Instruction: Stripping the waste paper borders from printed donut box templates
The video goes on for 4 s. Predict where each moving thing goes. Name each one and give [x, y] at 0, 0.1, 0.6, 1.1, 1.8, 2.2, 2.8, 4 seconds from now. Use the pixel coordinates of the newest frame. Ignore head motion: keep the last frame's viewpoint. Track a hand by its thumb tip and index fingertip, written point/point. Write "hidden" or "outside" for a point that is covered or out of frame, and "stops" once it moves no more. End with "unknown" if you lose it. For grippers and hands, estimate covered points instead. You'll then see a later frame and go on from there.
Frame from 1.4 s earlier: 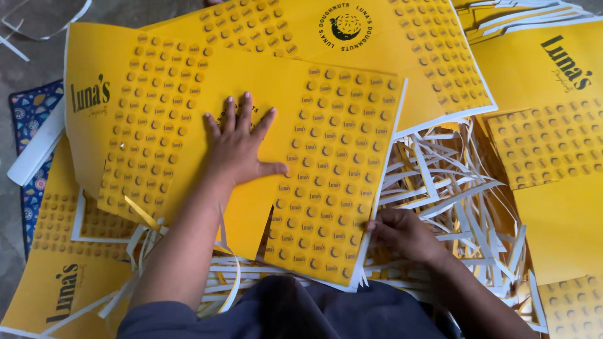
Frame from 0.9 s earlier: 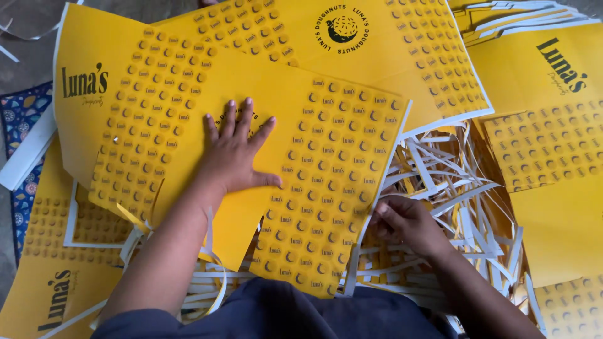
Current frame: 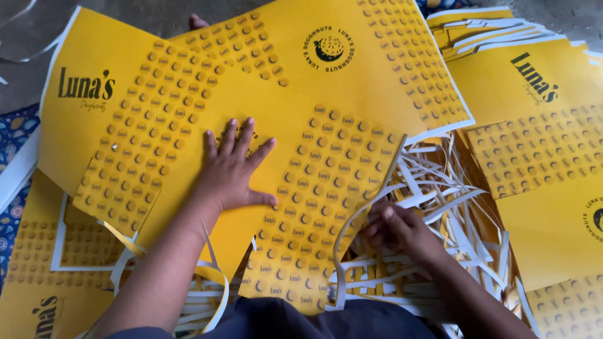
yellow printed donut box template: [226, 169] [226, 170] [226, 163] [228, 148] [226, 155] [441, 131] [557, 202] [569, 213]
white and yellow paper border strip: [366, 206] [366, 207] [402, 219] [439, 201] [396, 167] hidden hidden hidden
left hand: [284, 203]/[272, 140] [283, 203]/[272, 141] [285, 201]/[275, 140] [293, 133]/[260, 89] [272, 226]/[281, 195] [382, 258]/[406, 232] [359, 226]/[371, 191] [290, 194]/[283, 159]
right hand: [382, 209]/[367, 219] [382, 193]/[371, 206] [398, 199]/[394, 210] [479, 186]/[525, 158] [390, 176]/[401, 152] outside outside [527, 260]/[547, 250]

